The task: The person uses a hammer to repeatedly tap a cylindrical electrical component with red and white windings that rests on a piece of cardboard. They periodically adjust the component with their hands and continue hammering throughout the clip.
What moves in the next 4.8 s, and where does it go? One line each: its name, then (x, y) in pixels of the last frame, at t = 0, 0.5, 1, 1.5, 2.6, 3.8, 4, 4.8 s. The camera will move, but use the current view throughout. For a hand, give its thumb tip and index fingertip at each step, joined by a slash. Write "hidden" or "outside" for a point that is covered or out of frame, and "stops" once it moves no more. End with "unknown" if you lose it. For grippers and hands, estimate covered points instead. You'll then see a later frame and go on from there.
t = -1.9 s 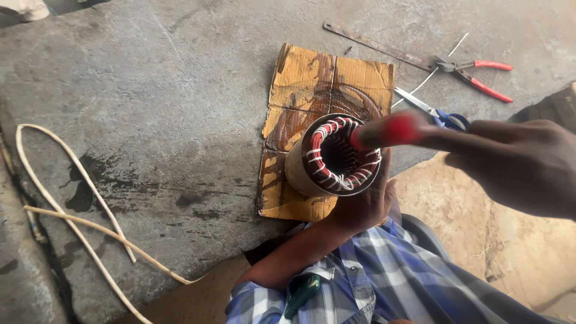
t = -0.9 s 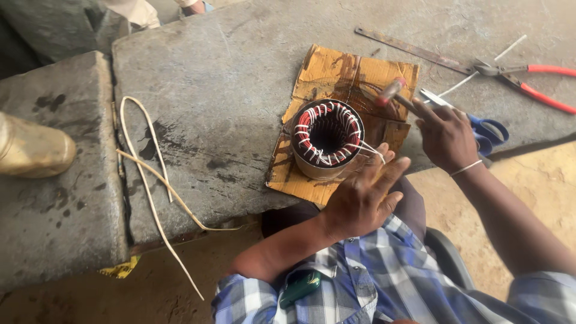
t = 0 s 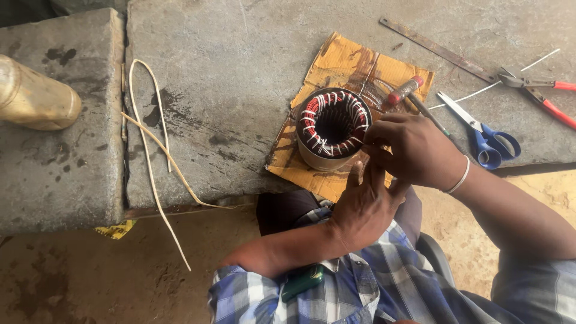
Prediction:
red-tipped hammer: (423, 110) (423, 110) (423, 110) (423, 110) (423, 110) (423, 110) (423, 110) (400, 166)
green-handled screwdriver: hidden hidden hidden hidden hidden (478, 74) (454, 65) (454, 65)
white binding string: (358, 140) (357, 139) (363, 137) (367, 133) (345, 128) (353, 124) (354, 125) (360, 123)
left hand: (402, 198)/(411, 158) (344, 160)/(343, 147) (353, 131)/(350, 128) (354, 133)/(351, 117) (331, 122)/(341, 122) (349, 134)/(365, 91) (349, 136)/(362, 79) (351, 101)/(355, 101)
right hand: (369, 154)/(372, 145) (370, 147)/(366, 139) (369, 150)/(361, 140) (369, 152)/(358, 142) (368, 146)/(359, 136) (467, 56)/(475, 57) (465, 72)/(454, 72) (405, 179)/(399, 178)

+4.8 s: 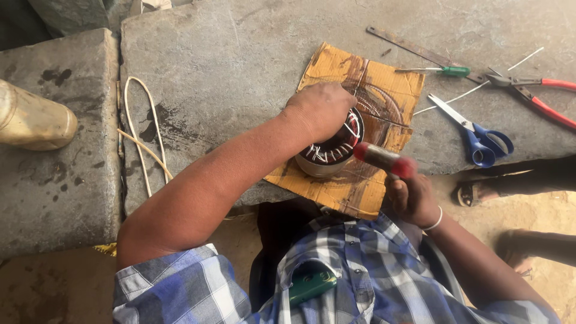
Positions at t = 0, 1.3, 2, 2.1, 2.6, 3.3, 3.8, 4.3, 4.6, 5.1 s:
red-tipped hammer: (391, 171) (450, 123) (389, 98) (356, 123) (348, 119) (321, 101) (317, 95) (373, 126) (389, 155) (411, 97)
white binding string: (351, 131) (365, 136) (370, 149) (369, 153) (364, 170) (364, 171) (364, 172) (364, 171) (361, 171) (368, 136)
left hand: (340, 109)/(345, 109) (398, 174)/(398, 120) (397, 171)/(387, 140) (394, 171)/(386, 141) (389, 170)/(387, 142) (388, 169)/(387, 143) (386, 171)/(387, 143) (383, 168)/(388, 142) stops
right hand: (398, 183)/(392, 182) (454, 152)/(450, 144) (431, 130)/(404, 103) (410, 151)/(380, 125) (441, 135)/(381, 120) (385, 123)/(355, 104) (392, 129)/(356, 105) (421, 159)/(398, 127) (411, 180)/(403, 162) (420, 118)/(418, 93)

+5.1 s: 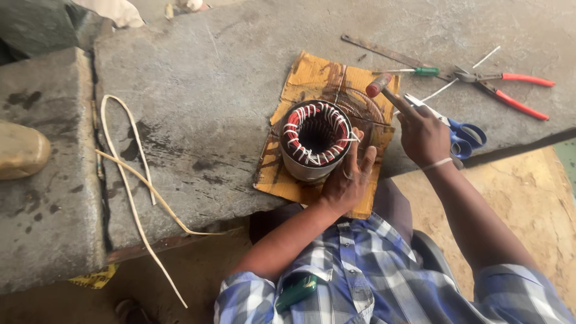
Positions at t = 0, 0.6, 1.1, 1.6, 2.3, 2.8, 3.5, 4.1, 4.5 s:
red-tipped hammer: (392, 98) (372, 110) stops
white binding string: (353, 139) (358, 150) (334, 191) (325, 164) (329, 173) (330, 168) (333, 163) stops
left hand: (367, 168)/(372, 144) (362, 186)/(368, 176) (339, 224)/(347, 211) (306, 203)/(307, 195) (320, 164)/(316, 158) stops
right hand: (400, 118)/(396, 95) (330, 88)/(316, 98) (342, 176)/(324, 167) (339, 169)/(338, 169) (337, 200)/(336, 194) (322, 136)/(324, 140) (342, 151)/(343, 146) (339, 159)/(339, 153) (339, 176)/(340, 149)

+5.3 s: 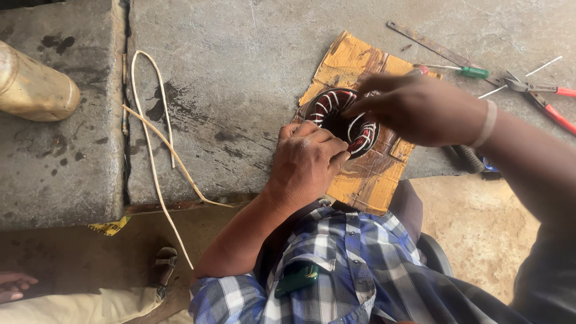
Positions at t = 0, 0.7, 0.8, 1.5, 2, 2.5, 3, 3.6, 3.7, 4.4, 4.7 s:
red-tipped hammer: (459, 153) (459, 153) (459, 153) (459, 153) (421, 96) (432, 151) (382, 186) (393, 164) (398, 151) (413, 177) (393, 171)
white binding string: (353, 128) hidden hidden hidden (354, 128) (358, 124) stops
left hand: (347, 157)/(343, 148) (340, 157)/(342, 149) (340, 156)/(343, 147) (360, 125)/(360, 121) (346, 129)/(364, 96) (346, 140)/(341, 92) (348, 131)/(344, 89) (347, 116)/(347, 89) (346, 111)/(348, 89) (345, 118)/(345, 90) (343, 112)/(345, 91)
right hand: (369, 112)/(350, 110) (336, 132)/(341, 122) (335, 129)/(351, 117) (349, 114)/(354, 109) (419, 121)/(432, 96) (436, 159)/(439, 159) (387, 193)/(392, 179) (407, 184)/(405, 177) (416, 179)/(409, 152) (419, 181)/(407, 173) (409, 187)/(401, 177)

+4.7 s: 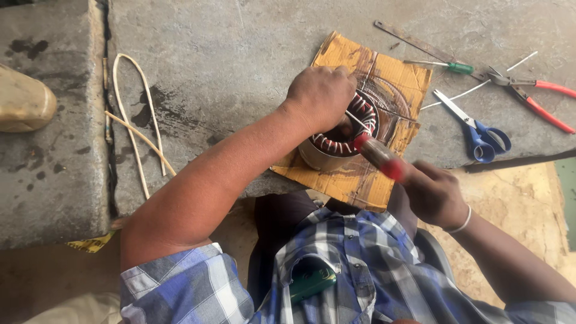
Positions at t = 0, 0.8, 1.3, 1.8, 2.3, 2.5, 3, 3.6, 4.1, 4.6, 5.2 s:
red-tipped hammer: (392, 167) (414, 126) (381, 115) (397, 140) (415, 171) (413, 180) (428, 112) (444, 115) stops
cylindrical stator with red and white windings: (340, 131) (338, 127) (341, 127) (338, 128) (339, 126) (337, 126) (337, 125) (337, 125) (343, 123) (344, 122) (338, 118)
white binding string: (357, 121) (363, 151) (367, 152) (365, 155) (362, 149) (361, 150) (363, 151) (360, 152) (366, 140) hidden hidden
left hand: (340, 110)/(341, 89) (366, 178)/(363, 149) (359, 177)/(364, 150) (358, 176)/(364, 151) (355, 174)/(361, 151) (354, 174)/(360, 151) (359, 175)/(362, 155) (376, 195)/(369, 190) (347, 131)/(348, 131) (356, 134)/(354, 129) (377, 128)/(387, 113)
right hand: (408, 181)/(400, 172) (435, 153)/(423, 129) (441, 129)/(429, 97) (425, 172)/(410, 151) (408, 175)/(403, 169) (404, 177)/(396, 164) (424, 137)/(430, 119) (370, 155)/(361, 145) (374, 155)/(374, 160) (379, 159)/(369, 156) (388, 167)/(368, 153)

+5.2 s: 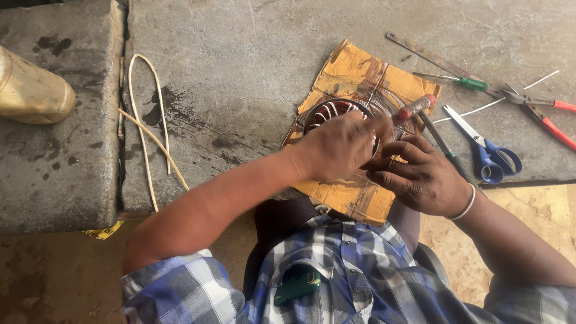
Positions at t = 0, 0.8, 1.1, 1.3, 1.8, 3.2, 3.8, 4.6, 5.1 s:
red-tipped hammer: (436, 135) (436, 135) (436, 135) (436, 135) (434, 133) (394, 185) (390, 179) (420, 140) (365, 127)
cylindrical stator with red and white windings: (338, 133) (335, 131) (335, 131) (340, 134) (349, 141) (339, 136) (338, 137) (340, 136) (345, 138)
white binding string: hidden hidden (388, 120) (404, 119) hidden (360, 118) (361, 121) (373, 155) (377, 158)
left hand: (378, 145)/(389, 130) (380, 127)/(415, 130) (377, 144)/(383, 101) (378, 144)/(381, 130) (349, 128)/(360, 99) (338, 100)/(335, 102) (339, 102)/(338, 106) (382, 168)/(386, 169) (382, 167)/(384, 165)
right hand: (388, 184)/(367, 170) (367, 165)/(377, 144) (382, 138)/(377, 133) (399, 125)/(394, 124) (431, 151)/(443, 138) (394, 201)/(390, 185) (410, 205)/(399, 177) (452, 170)/(440, 145) (441, 159)/(399, 120)

